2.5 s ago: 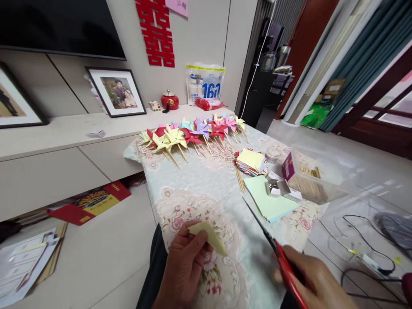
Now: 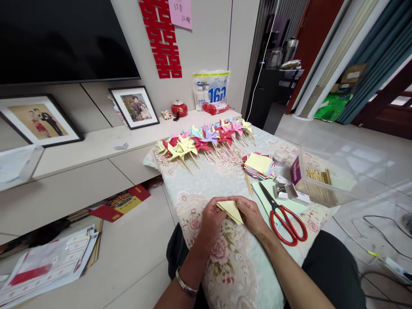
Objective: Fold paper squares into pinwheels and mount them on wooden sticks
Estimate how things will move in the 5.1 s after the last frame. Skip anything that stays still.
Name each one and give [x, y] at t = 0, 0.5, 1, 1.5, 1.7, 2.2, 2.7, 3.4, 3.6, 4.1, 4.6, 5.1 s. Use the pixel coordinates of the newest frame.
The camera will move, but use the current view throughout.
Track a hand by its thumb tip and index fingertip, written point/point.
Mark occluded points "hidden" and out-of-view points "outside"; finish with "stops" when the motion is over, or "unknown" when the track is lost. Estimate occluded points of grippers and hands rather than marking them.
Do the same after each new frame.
left hand: [229, 211]/[228, 201] [231, 213]/[229, 203] [234, 210]/[231, 211] [226, 206]/[222, 204] [226, 206]/[223, 204] [223, 205]/[220, 199] [226, 205]/[223, 198] [223, 208]/[218, 198] [222, 208]/[218, 199] [226, 208]/[223, 202] [228, 212]/[225, 203] [219, 204]/[224, 206]
right hand: [237, 200]/[227, 200] [238, 201]/[228, 200] [240, 201]/[230, 196] [234, 209]/[231, 199] [233, 212]/[231, 202] [235, 211]/[236, 210] [235, 209]/[237, 209] [238, 208]/[235, 208] [235, 214]/[230, 206] [235, 207]/[234, 209] stops

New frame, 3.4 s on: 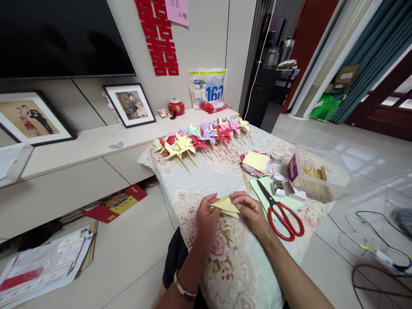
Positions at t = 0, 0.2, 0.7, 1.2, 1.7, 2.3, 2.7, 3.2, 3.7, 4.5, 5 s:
yellow paper square with diagonal folds: [225, 206] [225, 206] [230, 208] [230, 207] [227, 205] [232, 204] [232, 205] [230, 206] [230, 204] [230, 208] [234, 209]
left hand: [221, 206]/[217, 196] [221, 206]/[217, 197] [225, 206]/[222, 200] [227, 210]/[223, 201] [217, 202]/[223, 204] [224, 207]/[221, 203] [226, 208]/[223, 205] [227, 210]/[226, 206] [225, 211]/[224, 205] [219, 214]/[227, 210] [225, 221]/[235, 214]

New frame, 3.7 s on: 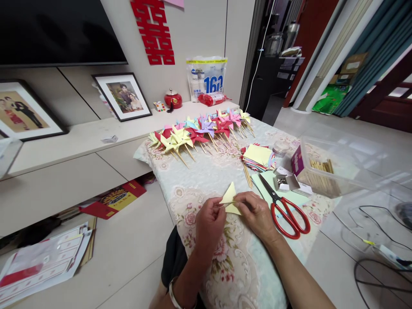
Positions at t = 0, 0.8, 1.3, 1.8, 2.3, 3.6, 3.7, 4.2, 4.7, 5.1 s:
yellow paper square with diagonal folds: [230, 200] [230, 204] [234, 205] [235, 202] [236, 199] [236, 195] [236, 192] [232, 186] [238, 197] [240, 193]
left hand: [225, 207]/[224, 201] [218, 210]/[227, 207] [225, 218]/[236, 211] [236, 214]/[240, 212] [241, 220]/[244, 208] [248, 229]/[248, 224] [255, 233]/[252, 217] [244, 201]/[238, 184] [241, 200]/[244, 192] [240, 193]/[235, 181]
right hand: [237, 201]/[235, 203] [237, 200]/[236, 202] [241, 196]/[240, 199] [246, 196]/[244, 191] [248, 195]/[247, 183] [248, 193]/[253, 181] [248, 193]/[252, 181] [248, 193]/[248, 181] [247, 193]/[249, 182] [249, 191]/[251, 182]

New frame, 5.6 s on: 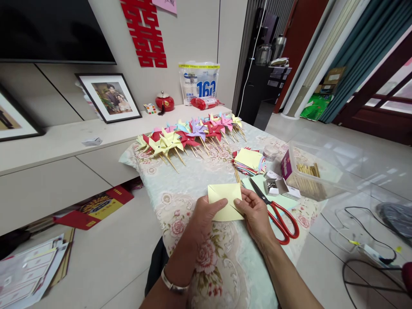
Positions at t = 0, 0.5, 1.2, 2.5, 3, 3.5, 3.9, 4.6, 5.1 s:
yellow paper square with diagonal folds: [225, 202] [217, 197] [218, 198] [220, 203] [219, 202] [221, 204] [217, 211] [215, 192] [225, 178]
left hand: [231, 200]/[229, 194] [222, 196]/[221, 190] [222, 205]/[223, 196] [221, 212]/[226, 206] [221, 210]/[224, 206] [219, 212]/[224, 205] [206, 214]/[211, 207] [210, 192]/[215, 180] [227, 180]/[223, 179]
right hand: [236, 199]/[238, 189] [233, 203]/[227, 201] [228, 208]/[221, 208] [224, 209]/[229, 215] [224, 208]/[229, 215] [240, 197]/[242, 190] [229, 202]/[223, 184] [216, 194]/[214, 172] [223, 178]/[229, 166]

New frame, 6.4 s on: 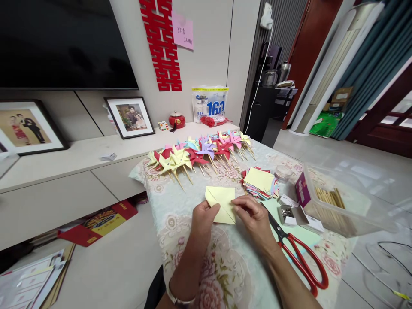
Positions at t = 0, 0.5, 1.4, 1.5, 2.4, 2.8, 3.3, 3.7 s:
yellow paper square with diagonal folds: [221, 204] [219, 203] [224, 203] [224, 204] [226, 204] [226, 205] [226, 220] [229, 222]
left hand: [222, 205]/[223, 200] [221, 205]/[222, 201] [226, 210]/[226, 205] [225, 209]/[226, 205] [227, 210]/[228, 208] [224, 210]/[226, 208] [218, 222]/[219, 222] [219, 223]/[219, 222]
right hand: [236, 206]/[233, 203] [229, 215]/[224, 217] [228, 213]/[231, 219] [229, 213]/[231, 219] [229, 212]/[232, 218] [237, 203]/[238, 205] [228, 218]/[225, 196] [229, 223]/[226, 194]

